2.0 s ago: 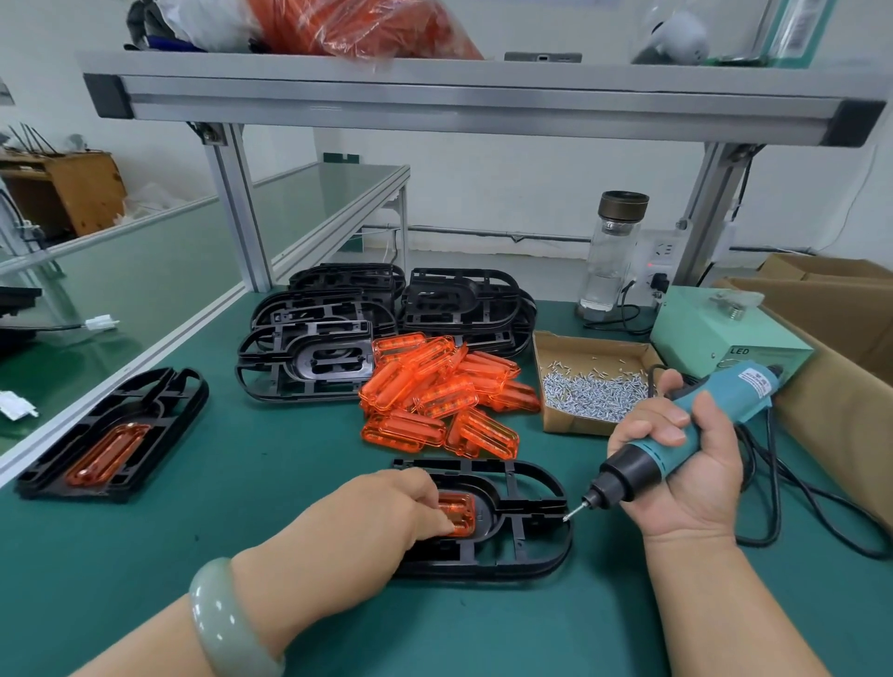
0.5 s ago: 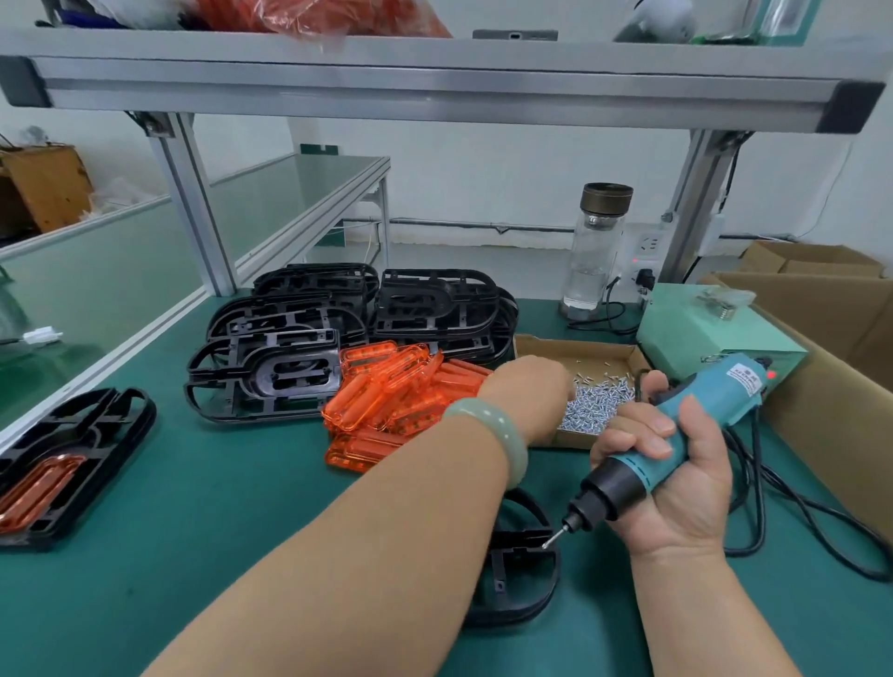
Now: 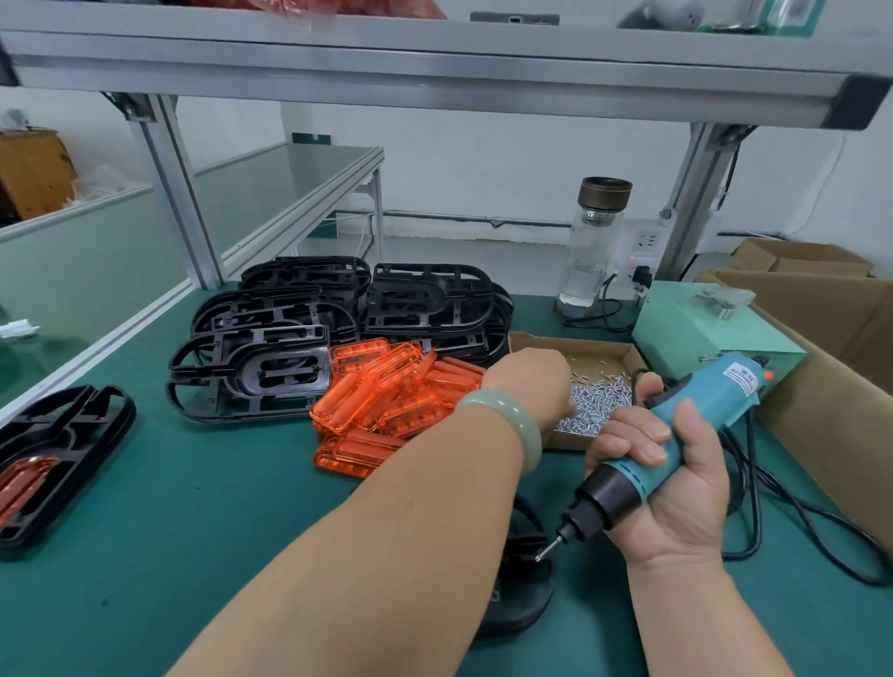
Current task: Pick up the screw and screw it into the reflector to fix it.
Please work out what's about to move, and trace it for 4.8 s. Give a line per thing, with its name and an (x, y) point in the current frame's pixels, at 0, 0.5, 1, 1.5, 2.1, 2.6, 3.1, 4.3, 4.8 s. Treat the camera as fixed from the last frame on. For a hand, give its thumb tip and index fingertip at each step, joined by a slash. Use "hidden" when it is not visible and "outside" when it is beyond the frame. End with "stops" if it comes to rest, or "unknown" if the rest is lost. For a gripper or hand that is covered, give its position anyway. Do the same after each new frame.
teal electric screwdriver: (667, 442) (663, 442) (672, 443) (675, 448) (681, 452) (690, 460) (708, 459) (699, 396) (682, 395)
black plastic base: (512, 569) (512, 569) (512, 569) (512, 569) (512, 569) (512, 569) (512, 569) (466, 560) (495, 540)
orange reflector: hidden (350, 561) (350, 561) (350, 561) (350, 561) (350, 561) (350, 561) (430, 554) (459, 537)
small silver screw: hidden hidden hidden (508, 503) (508, 500) (508, 502) (510, 505) (492, 489) (490, 508)
left hand: (565, 398)/(550, 400) (493, 370)/(500, 370) (492, 496)/(508, 500) (502, 499)/(514, 509) (494, 487)/(509, 487) (496, 492)/(514, 512) (500, 492)/(517, 519) (469, 621)/(459, 499) (491, 610)/(487, 505)
right hand: (690, 410)/(651, 380) (664, 400)/(644, 384) (682, 394)/(666, 380) (685, 398)/(672, 385) (681, 401)/(675, 393) (682, 403)/(682, 400) (688, 408)/(690, 401) (661, 345)/(667, 342) (623, 364)/(633, 355)

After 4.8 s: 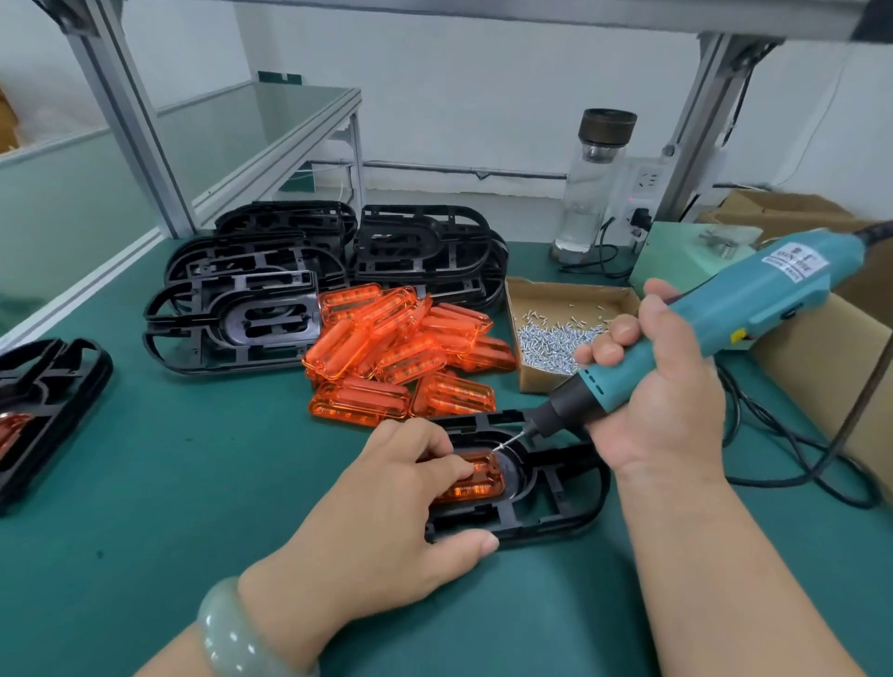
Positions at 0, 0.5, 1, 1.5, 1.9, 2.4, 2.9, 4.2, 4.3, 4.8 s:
teal electric screwdriver: (698, 328) (693, 325) (676, 315) (530, 273) (577, 273) (596, 279) (583, 277) (711, 361) (718, 358) (720, 358)
black plastic base: (505, 479) (510, 480) (509, 481) (499, 485) (498, 482) (503, 481) (502, 481) (509, 497) stops
orange reflector: (467, 477) (472, 476) (472, 478) (472, 478) (471, 478) (473, 477) (475, 479) (491, 481) stops
small silver screw: (497, 449) (503, 453) (499, 462) (496, 465) hidden hidden hidden (492, 483) stops
left hand: (503, 545)/(492, 446) (497, 541)/(489, 458) (499, 542)/(487, 459) (502, 538)/(485, 460) (505, 536)/(492, 449) (505, 540)/(491, 449) (507, 540)/(491, 450) (560, 342)/(578, 329) (575, 353)/(594, 345) (581, 350)/(567, 372)
right hand: (636, 298)/(647, 288) (622, 303)/(635, 289) (589, 309)/(601, 289) (454, 324)/(455, 277) (492, 311)/(490, 274) (513, 317)/(516, 284) (496, 326)/(500, 295) (699, 324)/(687, 307) (703, 324)/(690, 304) (706, 322)/(694, 304)

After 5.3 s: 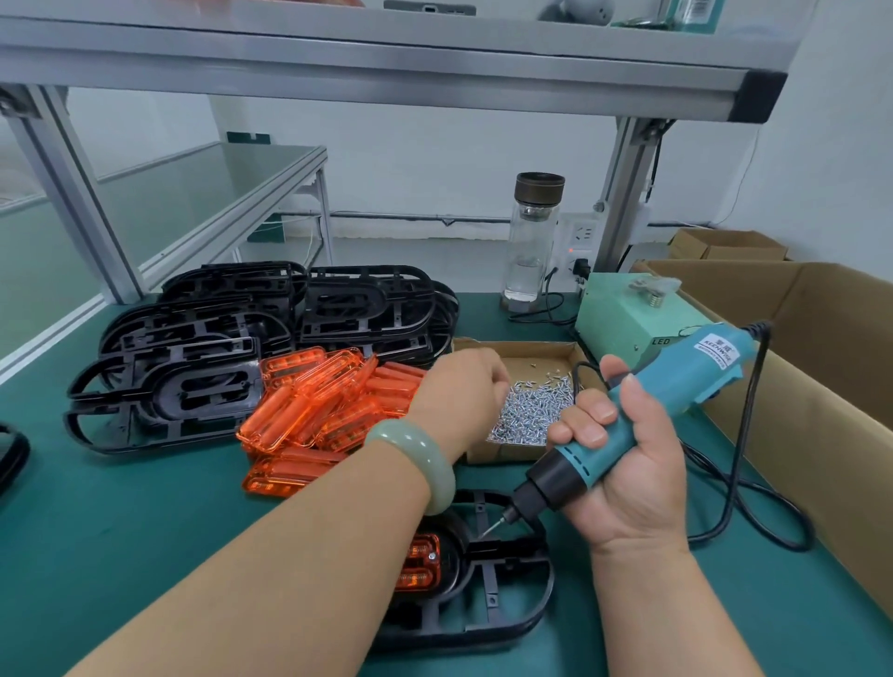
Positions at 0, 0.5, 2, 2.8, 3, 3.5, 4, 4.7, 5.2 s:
teal electric screwdriver: (635, 416) (633, 418) (614, 435) (636, 428) (621, 422) (598, 409) (576, 408) (472, 368) (495, 374)
black plastic base: (446, 572) (446, 572) (446, 572) (467, 573) (472, 574) (474, 585) (475, 584) (472, 596) (470, 593)
orange reflector: (419, 563) (419, 563) (419, 563) (423, 569) (434, 572) (446, 578) stops
small silver screw: (433, 556) (433, 556) hidden (474, 560) (484, 558) hidden hidden hidden hidden
small silver screw: hidden hidden (445, 489) (440, 515) (429, 533) (415, 564) (407, 579) hidden hidden
left hand: (498, 380)/(507, 390) (387, 440)/(390, 431) (445, 478)/(446, 515) (430, 653)/(419, 475) (447, 648)/(420, 465) (462, 654)/(429, 468) (461, 657)/(430, 475) (460, 664)/(455, 515) (460, 659)/(451, 521)
right hand: (619, 378)/(607, 363) (626, 372)/(618, 361) (602, 380)/(598, 382) (606, 379)/(604, 374) (581, 381)/(584, 371) (529, 394)/(533, 375) (503, 402)/(508, 378) (395, 412)/(390, 366) (410, 420)/(414, 390)

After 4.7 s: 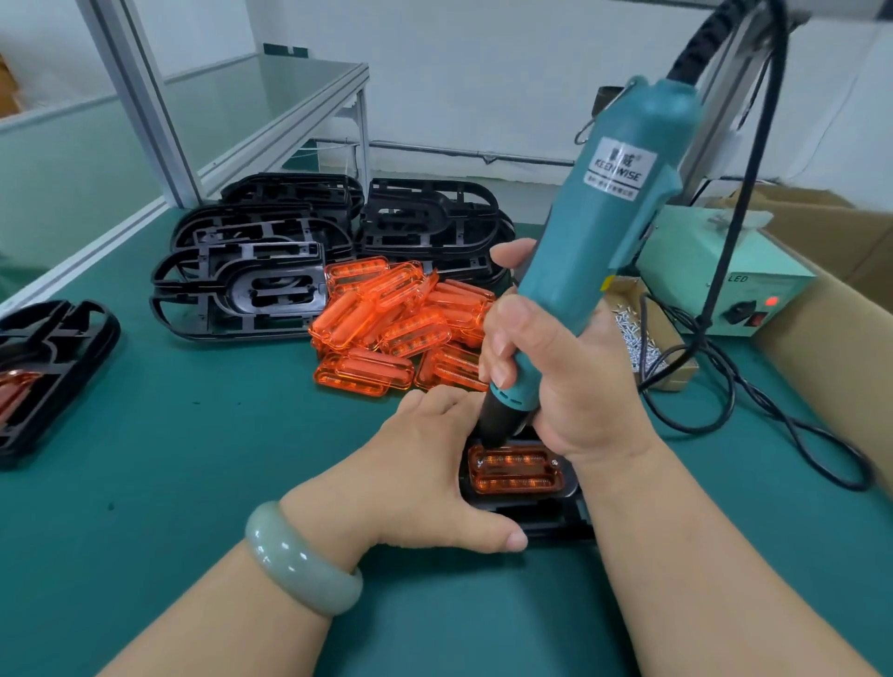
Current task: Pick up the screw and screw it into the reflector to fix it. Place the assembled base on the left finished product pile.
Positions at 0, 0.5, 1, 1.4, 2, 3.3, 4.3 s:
teal electric screwdriver: (579, 258) (606, 263) (577, 264) (578, 263) (737, 270) (686, 363) (683, 357)
black plastic base: (537, 486) (536, 482) (535, 483) (535, 481) (545, 473) outside outside
orange reflector: (515, 470) (515, 469) (515, 470) (514, 469) (516, 467) outside hidden
left hand: (525, 539)/(520, 419) (524, 535)/(516, 423) (525, 534)/(514, 418) (526, 535)/(516, 420) (522, 535)/(501, 388) (47, 337)/outside (126, 347)/outside
right hand: (496, 297)/(489, 255) (509, 307)/(517, 277) (482, 314)/(488, 280) (495, 307)/(486, 265) (709, 244)/(664, 217) (684, 305)/(656, 284) (708, 314)/(677, 292)

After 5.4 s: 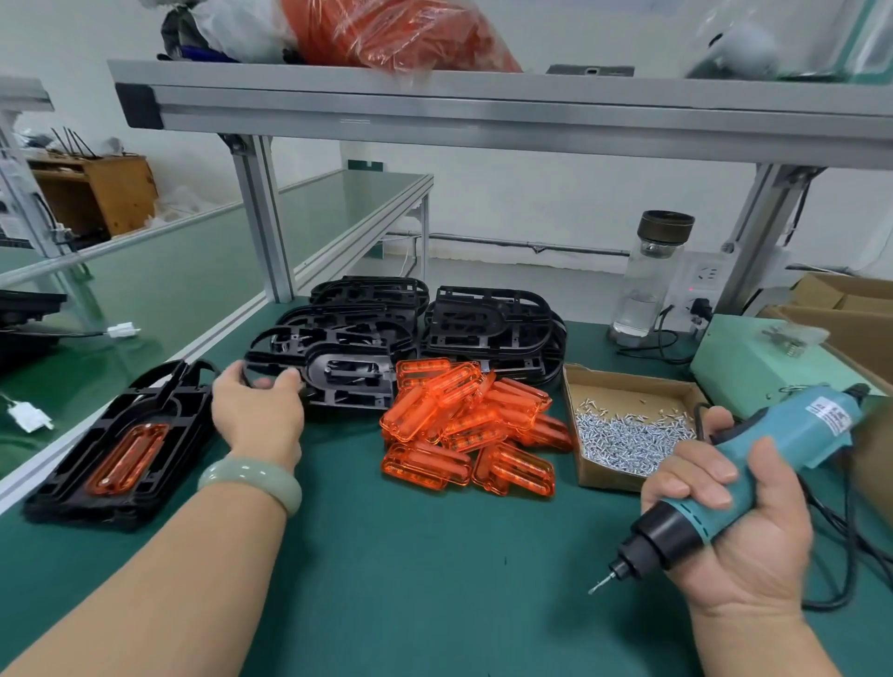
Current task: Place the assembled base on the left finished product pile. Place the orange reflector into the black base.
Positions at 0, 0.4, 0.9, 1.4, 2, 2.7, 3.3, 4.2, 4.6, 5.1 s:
teal electric screwdriver: (739, 477) (743, 480) (768, 481) (773, 482) (758, 483) (748, 487) stops
black plastic base: (324, 374) (299, 305) (458, 551) (500, 559) stops
orange reflector: hidden hidden hidden (444, 409) (443, 410) (400, 409) (442, 440) (463, 474) (467, 512) (461, 542)
left hand: (287, 365)/(242, 359) (230, 219)/(237, 218) (556, 519)/(562, 505) (545, 576)/(565, 449) (465, 424)/(459, 385) (358, 395)/(391, 419) (398, 408)/(425, 450) (428, 441)/(453, 460) (445, 473)/(447, 483) (443, 501)/(431, 516)
right hand: (752, 443)/(713, 412) (780, 451)/(728, 415) (781, 434)/(742, 410) (776, 439)/(739, 413) (781, 453)/(731, 415) (775, 458)/(725, 419) stops

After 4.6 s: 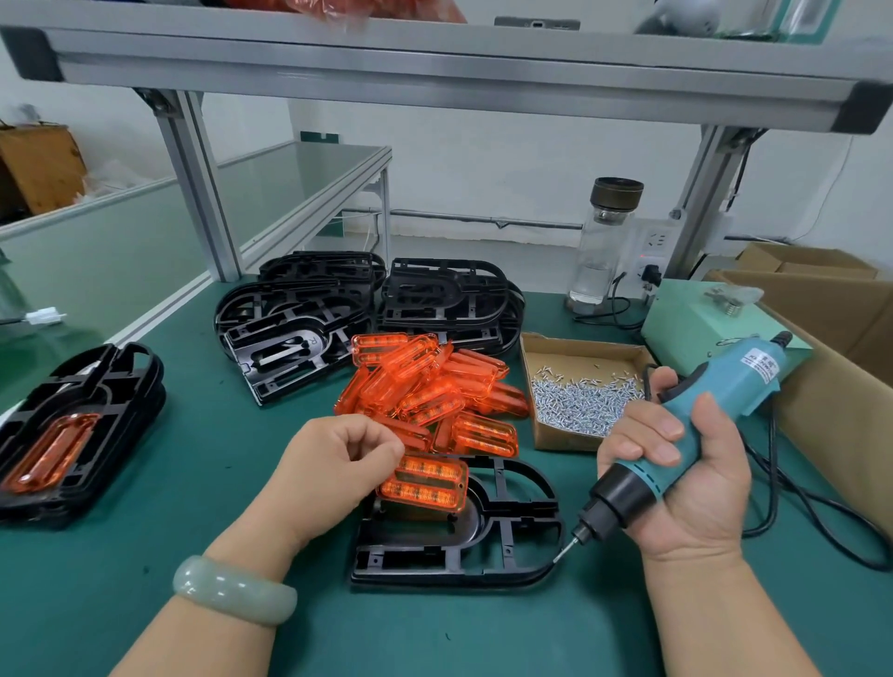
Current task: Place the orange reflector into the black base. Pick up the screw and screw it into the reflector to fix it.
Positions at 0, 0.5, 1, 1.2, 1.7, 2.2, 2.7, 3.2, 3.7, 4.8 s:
teal electric screwdriver: (679, 437) (680, 435) (680, 435) (679, 435) (678, 434) (687, 435) (696, 436) (702, 429) (695, 426) (688, 439)
black plastic base: (455, 523) (455, 523) (448, 520) (449, 520) (472, 525) (480, 522) (551, 524) stops
orange reflector: (423, 482) (419, 511) (412, 512) (412, 513) (435, 517) (443, 516) (468, 515) stops
left hand: (400, 445)/(402, 455) (400, 473)/(388, 488) (399, 478)/(368, 480) (401, 494)/(358, 487) (407, 468)/(382, 495) (467, 577)/(472, 429) (508, 457)/(503, 379) (556, 408)/(552, 399) (597, 357)/(598, 367) (478, 447)/(486, 467)
right hand: (705, 403)/(663, 373) (702, 405)/(661, 375) (708, 404)/(661, 375) (710, 405)/(662, 375) (706, 404)/(659, 375) (719, 406)/(669, 375) (727, 404)/(672, 372) (731, 394)/(679, 370) (728, 397)/(672, 369) (685, 383)/(680, 392)

